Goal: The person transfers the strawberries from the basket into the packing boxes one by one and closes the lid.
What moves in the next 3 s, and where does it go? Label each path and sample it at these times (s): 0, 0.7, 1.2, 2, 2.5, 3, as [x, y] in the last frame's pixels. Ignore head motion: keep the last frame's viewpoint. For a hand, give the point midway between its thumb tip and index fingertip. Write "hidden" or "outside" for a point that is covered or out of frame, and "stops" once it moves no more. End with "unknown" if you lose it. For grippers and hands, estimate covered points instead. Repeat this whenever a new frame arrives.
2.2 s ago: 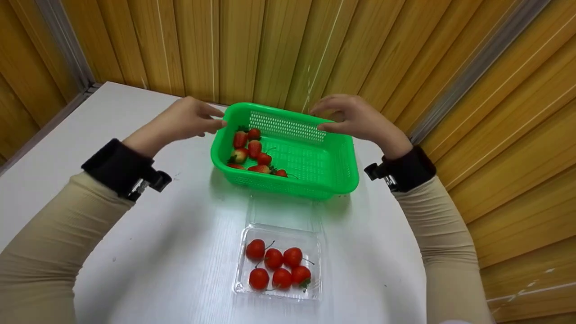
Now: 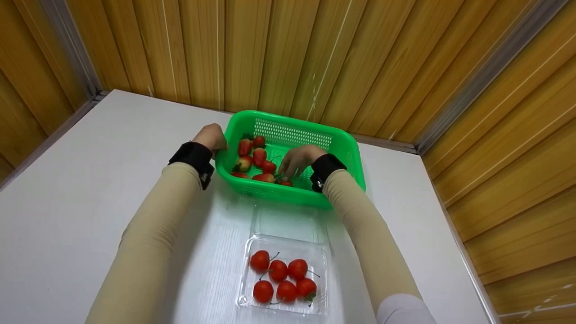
small round red fruit: [285, 183] [281, 181] [281, 180] [294, 167] [301, 153] [304, 154]

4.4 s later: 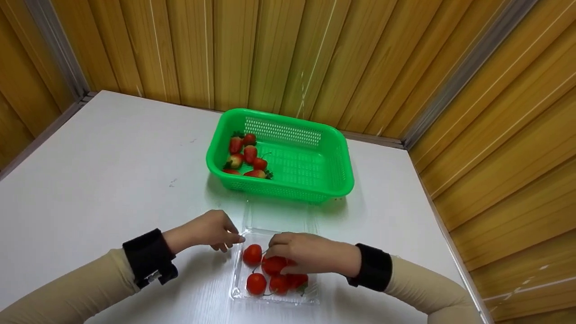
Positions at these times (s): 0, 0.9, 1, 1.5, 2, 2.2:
small round red fruit: [274, 265] [266, 281] [266, 282] [266, 283] [266, 277] [266, 277]
left hand: [246, 247] [248, 254] [248, 254] [250, 248] [229, 175] [220, 150]
right hand: [279, 270] [269, 287] [270, 287] [269, 288] [276, 221] [283, 183]

